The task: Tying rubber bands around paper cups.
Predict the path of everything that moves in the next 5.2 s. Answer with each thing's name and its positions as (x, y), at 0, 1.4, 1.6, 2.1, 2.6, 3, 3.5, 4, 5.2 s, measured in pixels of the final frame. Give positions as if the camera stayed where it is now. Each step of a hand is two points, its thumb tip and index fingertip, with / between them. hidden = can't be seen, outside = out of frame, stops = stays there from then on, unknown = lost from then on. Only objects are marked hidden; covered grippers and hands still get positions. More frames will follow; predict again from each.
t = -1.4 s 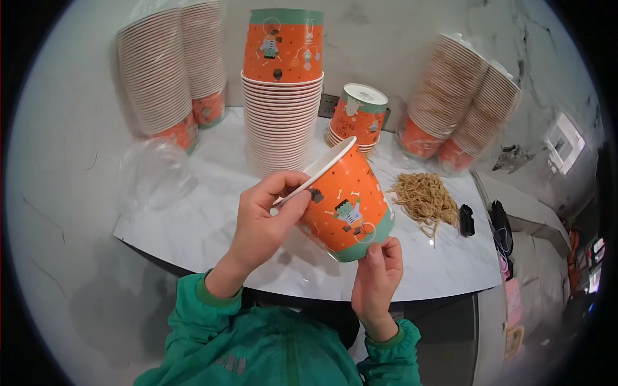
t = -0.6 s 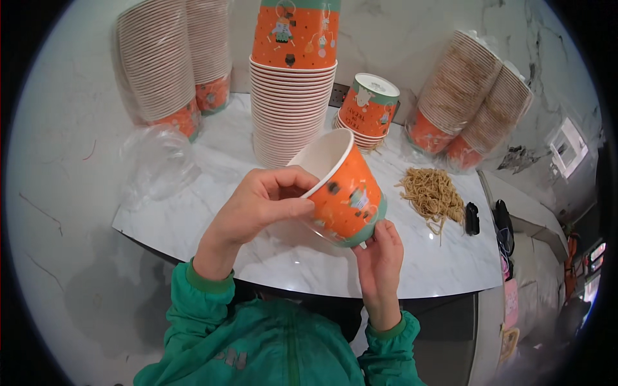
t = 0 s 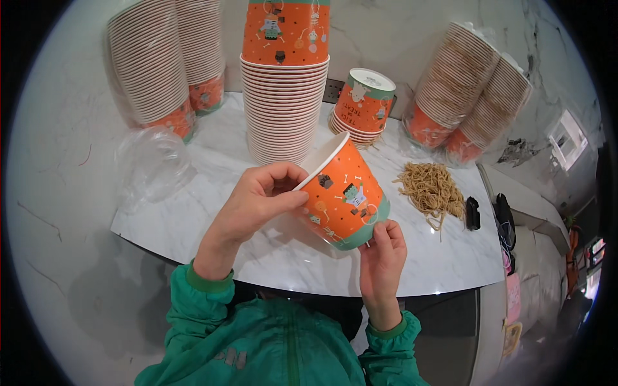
orange Halloween paper cup: (341, 194) (319, 174) (292, 172) (296, 187) (307, 172) stops
piece of tan twine: hidden hidden hidden hidden hidden (423, 196) (394, 225) (367, 228) (384, 224)
left hand: (305, 195)/(310, 185) (322, 218)/(328, 208) (327, 216)/(334, 197) (253, 226)/(264, 201) (335, 225)/(352, 203) (322, 244)/(335, 234) (332, 263)/(339, 250) (304, 256)/(305, 253) (302, 211)/(314, 200)
right hand: (382, 224)/(378, 222) (353, 216)/(357, 207) (347, 228)/(355, 212) (423, 229)/(422, 228) (419, 189)/(414, 182) (414, 203)/(413, 199) (348, 260)/(346, 246) (325, 260)/(322, 240) (322, 214)/(326, 217)

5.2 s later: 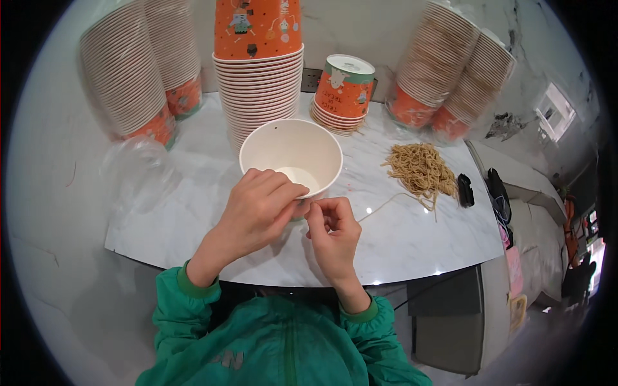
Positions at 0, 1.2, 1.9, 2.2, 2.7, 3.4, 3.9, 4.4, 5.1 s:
orange Halloween paper cup: (293, 164) (276, 167) (283, 171) stops
piece of tan twine: (376, 209) (374, 207) (307, 226) (306, 228) (307, 224) (307, 243) (306, 236) (294, 229) (286, 216)
left hand: (291, 205)/(301, 193) (297, 189)/(296, 192) (284, 235)/(285, 230) (291, 221)/(293, 213) (301, 216)/(303, 212) (291, 229)/(290, 226) (293, 228)/(293, 230) (282, 227)/(283, 227) (274, 227)/(277, 217)
right hand: (311, 205)/(316, 208) (315, 197)/(309, 200) (299, 232)/(295, 221) (293, 233)/(291, 232) (291, 228)/(291, 226) (323, 246)/(328, 241) (306, 240)/(307, 229) (295, 234)/(296, 229) (294, 220)/(292, 213)

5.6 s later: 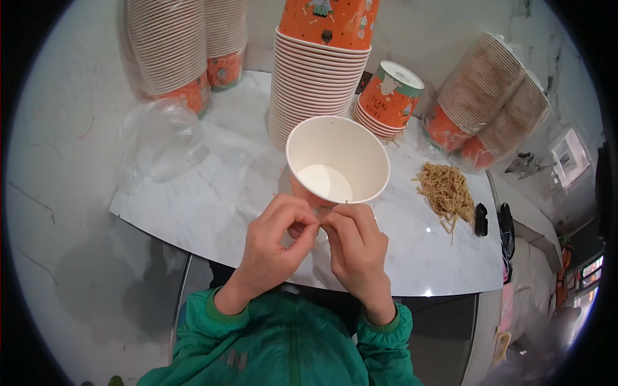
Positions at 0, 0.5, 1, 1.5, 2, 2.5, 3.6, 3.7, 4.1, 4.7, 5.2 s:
piece of tan twine: (322, 223) (331, 234) (336, 236) (346, 242) (349, 244) (346, 247) (341, 249) (340, 250) (330, 242) (332, 257) (351, 264)
left hand: (312, 225)/(311, 222) (322, 233)/(325, 234) (327, 239)/(333, 241) (336, 237)/(342, 236) (347, 234)/(345, 234) (340, 231)/(341, 232) (340, 243)/(338, 241) (338, 236)/(338, 237) (323, 225)/(325, 229) (313, 243)/(322, 233) (331, 252)/(352, 240)
right hand: (331, 225)/(330, 219) (335, 241)/(338, 232) (334, 247)/(340, 235) (353, 245)/(346, 239) (349, 249)/(345, 245) (343, 255)/(340, 252) (340, 258)/(340, 258) (339, 256)/(339, 256) (329, 253)/(331, 252) (324, 274)/(323, 269) (348, 287)/(347, 283)

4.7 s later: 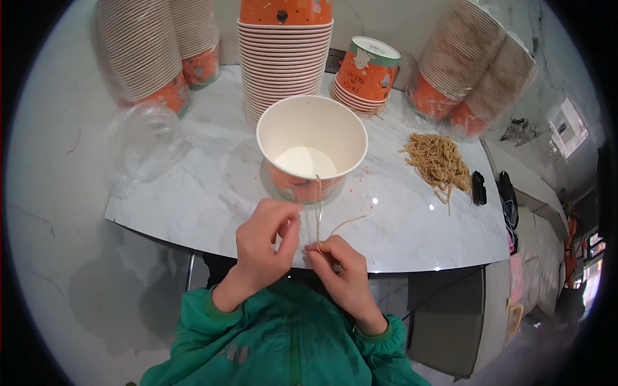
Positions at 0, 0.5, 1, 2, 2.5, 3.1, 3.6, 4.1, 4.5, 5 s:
orange Halloween paper cup: (310, 148) (310, 148) (309, 148) (299, 161) (299, 161) (299, 161) (299, 161) (302, 162) (296, 161) (296, 161)
piece of tan twine: (319, 236) (336, 241) (312, 261) (353, 169) (353, 171) (356, 174) (358, 173) (361, 165) (354, 156) (354, 156)
left hand: (296, 223)/(302, 210) (314, 229)/(332, 214) (315, 201)/(318, 178) (286, 222)/(298, 207) (306, 260)/(309, 254) (304, 254)/(306, 250) (262, 215)/(268, 200) (278, 206)/(294, 191) (283, 205)/(297, 192) (288, 205)/(296, 191)
right hand: (312, 254)/(311, 249) (335, 265)/(334, 260) (323, 321)/(315, 316) (370, 212)/(355, 221) (374, 209)/(357, 214) (320, 258)/(325, 228) (313, 231)/(317, 228) (312, 222)/(316, 224) (311, 216)/(316, 218) (311, 209)/(315, 211)

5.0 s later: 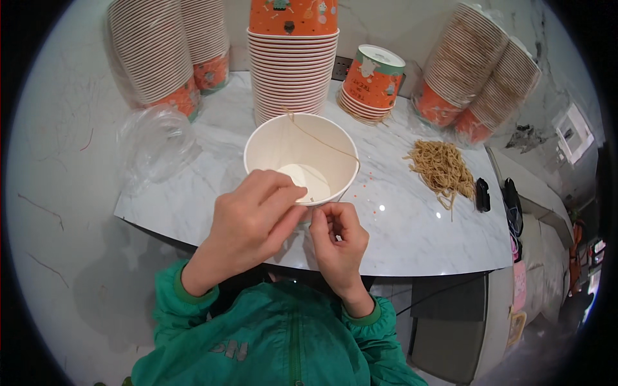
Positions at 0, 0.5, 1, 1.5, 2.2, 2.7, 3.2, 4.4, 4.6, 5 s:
orange Halloween paper cup: (301, 166) (273, 162) stops
piece of tan twine: (357, 162) (355, 160) (328, 178) (326, 178) (319, 182) (323, 182) (326, 181) (332, 183) (335, 187) (341, 187)
left hand: (293, 207)/(301, 193) (306, 194)/(315, 191) (275, 208)/(276, 201) (287, 221)/(288, 216) (265, 224)/(266, 215) (285, 210)/(284, 207) (286, 210)/(287, 204) (287, 212)/(282, 211) (286, 211)/(281, 211) (294, 216)/(290, 215)
right hand: (315, 212)/(319, 214) (313, 211)/(317, 211) (327, 214)/(322, 205) (296, 221)/(293, 208) (287, 222)/(285, 216) (294, 219)/(293, 214) (294, 221)/(296, 216) (315, 226)/(317, 208) (315, 231)/(318, 213) (311, 220)/(308, 209)

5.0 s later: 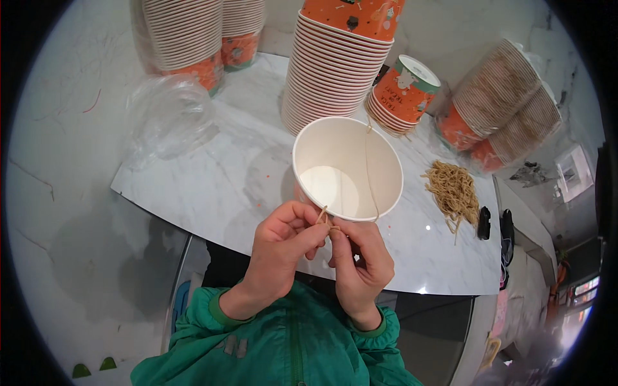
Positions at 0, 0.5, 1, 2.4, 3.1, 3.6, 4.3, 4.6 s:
orange Halloween paper cup: (345, 173) (345, 173) (345, 173) (345, 173) (345, 173) (345, 173) (313, 157) (311, 156)
piece of tan twine: (375, 203) (368, 196) (361, 184) (361, 180) (340, 170) (318, 160) (307, 160) (305, 159)
left hand: (322, 225)/(317, 223) (319, 227)/(316, 224) (313, 219)/(309, 214) (313, 219)/(315, 213) (301, 216)/(300, 208) (278, 211)/(281, 200) (283, 209)/(286, 200) (289, 211)/(294, 206)
right hand: (337, 231)/(337, 220) (328, 230)/(334, 220) (331, 217)/(334, 211) (331, 216)/(336, 209) (317, 215)/(320, 205) (300, 205)/(299, 194) (302, 208)/(303, 202) (307, 212)/(311, 206)

